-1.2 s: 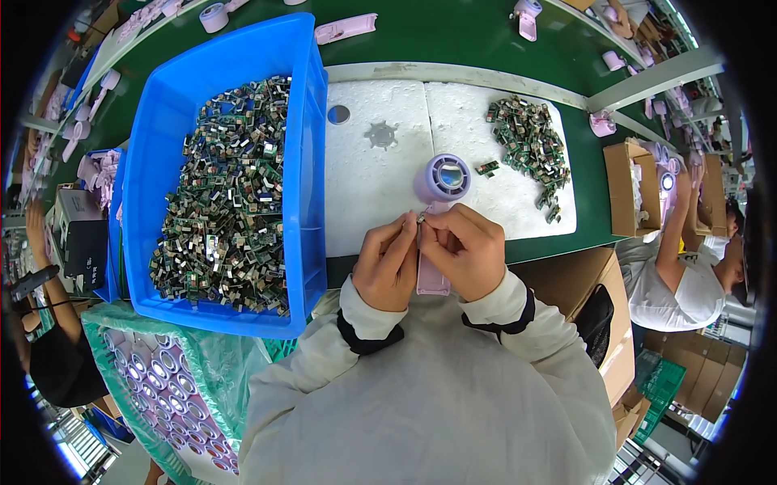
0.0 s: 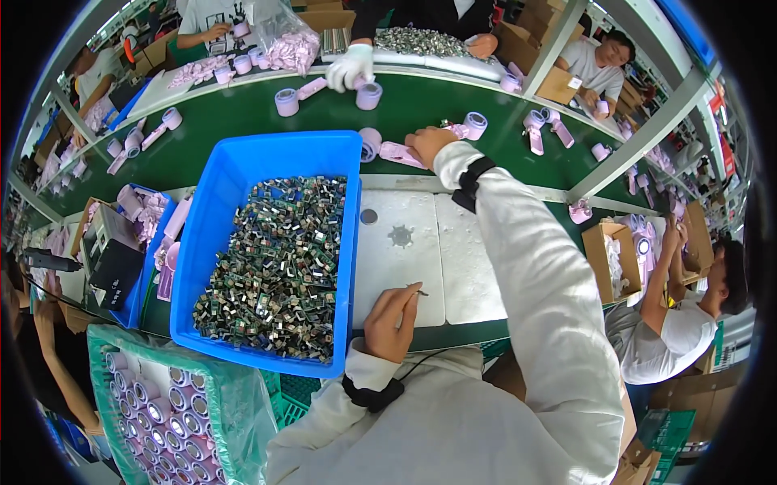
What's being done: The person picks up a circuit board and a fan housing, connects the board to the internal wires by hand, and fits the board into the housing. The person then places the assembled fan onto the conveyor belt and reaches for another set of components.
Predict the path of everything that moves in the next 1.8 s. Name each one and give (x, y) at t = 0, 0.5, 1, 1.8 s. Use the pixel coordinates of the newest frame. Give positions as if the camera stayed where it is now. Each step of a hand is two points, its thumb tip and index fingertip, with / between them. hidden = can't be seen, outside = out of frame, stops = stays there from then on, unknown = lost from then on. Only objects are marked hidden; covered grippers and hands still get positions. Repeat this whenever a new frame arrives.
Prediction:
pink and lilac handheld fan housing: (388, 150) (447, 255) (443, 282) (439, 285)
small green circuit board: (422, 292) (414, 303) (436, 346) (412, 298)
left hand: (418, 299)/(420, 283) (414, 312)/(410, 294) (433, 349)/(441, 336) (410, 308)/(409, 289)
right hand: (411, 150)/(411, 142) (473, 284)/(473, 285) (444, 316)/(432, 300) (430, 304)/(429, 296)

